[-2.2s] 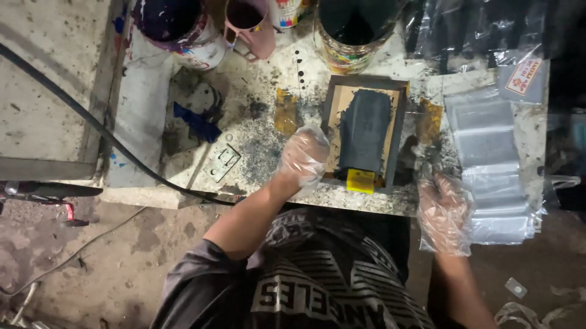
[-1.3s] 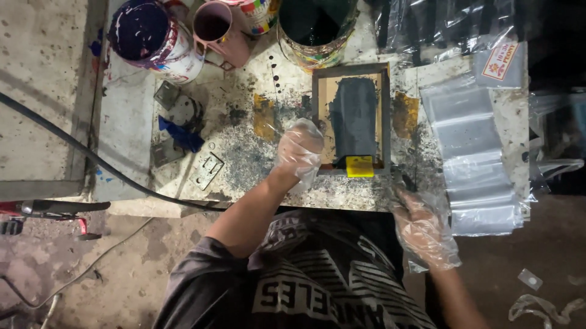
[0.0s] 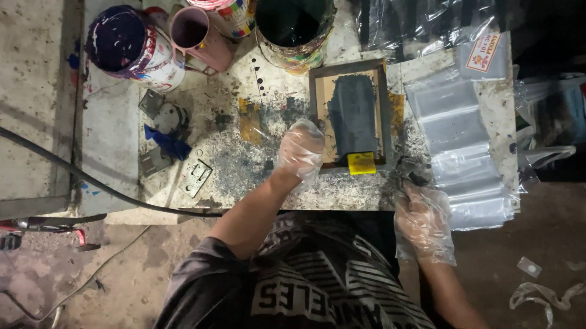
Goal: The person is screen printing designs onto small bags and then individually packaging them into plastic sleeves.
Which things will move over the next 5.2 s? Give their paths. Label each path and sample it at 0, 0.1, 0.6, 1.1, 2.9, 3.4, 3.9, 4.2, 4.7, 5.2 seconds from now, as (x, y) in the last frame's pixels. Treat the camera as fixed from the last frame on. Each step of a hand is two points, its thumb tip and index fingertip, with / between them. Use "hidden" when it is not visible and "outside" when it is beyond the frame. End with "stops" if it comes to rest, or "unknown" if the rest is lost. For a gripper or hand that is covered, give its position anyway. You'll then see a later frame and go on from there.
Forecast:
paint-smeared bucket of dark green ink: (294, 30) (294, 30) (294, 30) (294, 30) (283, 23) (309, 33) (332, 43) (337, 42) (340, 41) (321, 38)
ink-covered stirring stick: hidden hidden hidden hidden hidden hidden (327, 60) (343, 65) (340, 66) (377, 66)
left hand: (312, 165)/(315, 134) (314, 165)/(316, 134) (320, 166)/(322, 133) (322, 167)/(324, 132) (265, 90)/(271, 72) (292, 91)/(293, 90) (308, 96)/(304, 81) (324, 98)/(322, 95) (304, 80)/(312, 85) (300, 93)/(300, 93)
right hand: (403, 196)/(401, 193) (400, 197)/(402, 187) (395, 195)/(397, 181) (396, 196)/(398, 180) (379, 100)/(354, 91) outside/(339, 13) (346, 59)/(338, 51) (350, 65)/(352, 59) (354, 69)/(355, 65) (424, 77)/(425, 70)

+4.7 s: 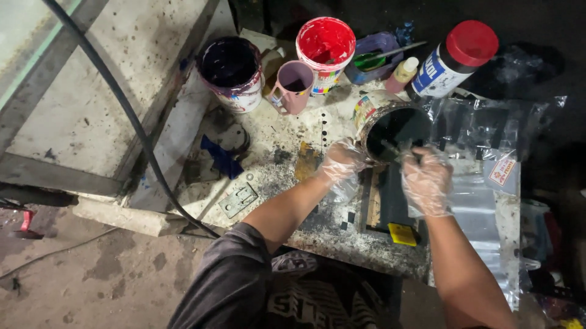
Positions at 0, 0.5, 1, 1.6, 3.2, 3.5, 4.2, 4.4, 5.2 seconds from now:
yellow squeegee: (402, 234) (402, 234) (402, 234) (402, 234) (402, 234) (399, 237) (415, 218) (411, 182) (396, 160)
paint-smeared bucket of dark green ink: (394, 128) (392, 124) (388, 115) (389, 117) (390, 113) (386, 101) (395, 112) stops
ink-covered stirring stick: (399, 150) (430, 161) (439, 212) (437, 209) hidden hidden hidden hidden hidden
left hand: (349, 145)/(355, 152) (354, 158)/(355, 158) (355, 144)/(350, 147) (358, 147)/(357, 147) (361, 140)/(357, 144) (352, 134)/(349, 134) (341, 159)/(343, 135) (327, 196)/(359, 170) (346, 232)/(352, 214)
right hand: (411, 156)/(412, 153) (469, 183)/(471, 177) (466, 230)/(472, 228) (463, 226)/(471, 229) (453, 156)/(447, 160) (469, 268)/(426, 237) (475, 267)/(445, 218) (414, 186)/(414, 185) (401, 162)/(408, 157)

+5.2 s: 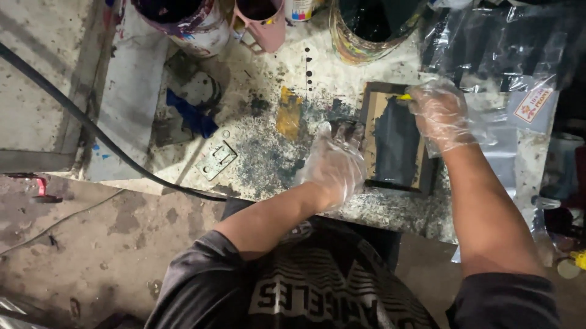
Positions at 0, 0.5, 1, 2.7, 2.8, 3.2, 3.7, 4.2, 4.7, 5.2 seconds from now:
yellow squeegee: (405, 97) (401, 177) (391, 175) (408, 112) (408, 113) (402, 138) (400, 166) (394, 181) (405, 118) (398, 120)
left hand: (334, 190)/(342, 168) (335, 183)/(344, 166) (343, 181)/(351, 165) (344, 179)/(345, 175) (343, 179)/(345, 172) (345, 180)/(350, 168) (341, 179)/(360, 163) (346, 181)/(362, 163) (355, 190)/(354, 178) (349, 185)/(355, 168)
right hand: (407, 100)/(417, 92) (494, 210)/(429, 167) (466, 188)/(416, 160) (421, 114)/(419, 106) (435, 113)/(424, 111) (441, 121)/(432, 119) (429, 162)/(407, 157) (461, 178)/(416, 163) (448, 138)/(442, 119) (440, 119)/(418, 125)

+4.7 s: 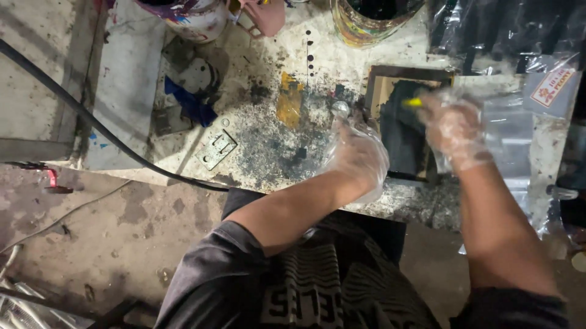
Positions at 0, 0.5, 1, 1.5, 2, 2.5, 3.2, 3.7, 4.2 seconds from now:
yellow squeegee: (413, 102) (405, 104) (399, 162) (418, 130) (414, 90) (402, 148) (399, 180) (413, 93) (404, 141)
left hand: (358, 178)/(358, 165) (352, 173)/(359, 155) (355, 177)/(362, 156) (356, 178)/(357, 164) (353, 177)/(355, 166) (356, 164)/(367, 148) (351, 178)/(359, 159) (351, 176)/(356, 166) (352, 174)/(363, 154)
right hand: (458, 121)/(452, 101) (450, 101)/(426, 109) (445, 166)/(412, 167) (492, 186)/(453, 130) (419, 96)/(420, 85) (441, 176)/(421, 143) (502, 221)/(439, 166) (450, 88)/(445, 98) (475, 180)/(447, 141)

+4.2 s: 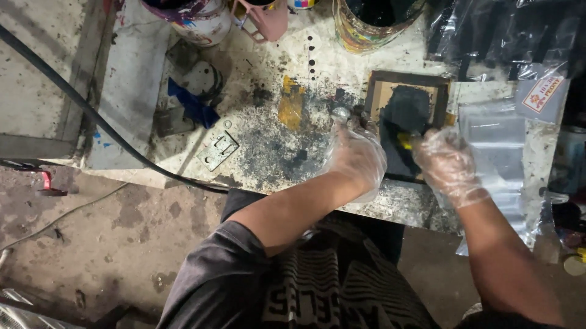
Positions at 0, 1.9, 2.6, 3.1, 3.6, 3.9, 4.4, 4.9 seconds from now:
yellow squeegee: (405, 141) (406, 183) stops
left hand: (353, 174)/(364, 155) (347, 156)/(356, 138) (388, 186)/(379, 192) (396, 169)/(404, 172) (322, 132)/(327, 134) (338, 143)/(347, 135) (352, 141)/(350, 136) (345, 160)/(348, 135)
right hand: (473, 180)/(446, 142) (476, 200)/(476, 175) (511, 211)/(497, 169) (484, 189)/(498, 178) (450, 198)/(450, 180) (451, 180)/(442, 167) (478, 199)/(459, 185) (480, 200)/(456, 184)

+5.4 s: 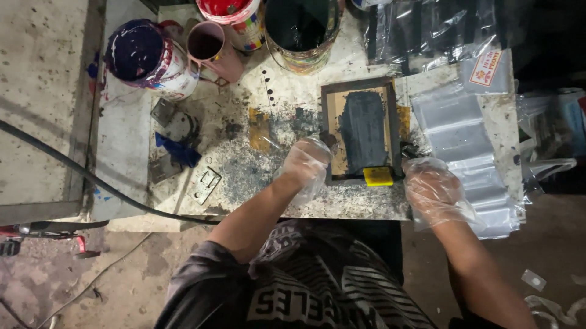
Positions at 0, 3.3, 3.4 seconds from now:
wooden screen printing frame: (362, 131) (317, 131) (318, 131)
left hand: (318, 159)/(320, 150) (284, 157)/(285, 157) (285, 155)/(283, 156)
right hand: (453, 181)/(418, 169) (464, 203)/(426, 175) (461, 200)/(429, 175)

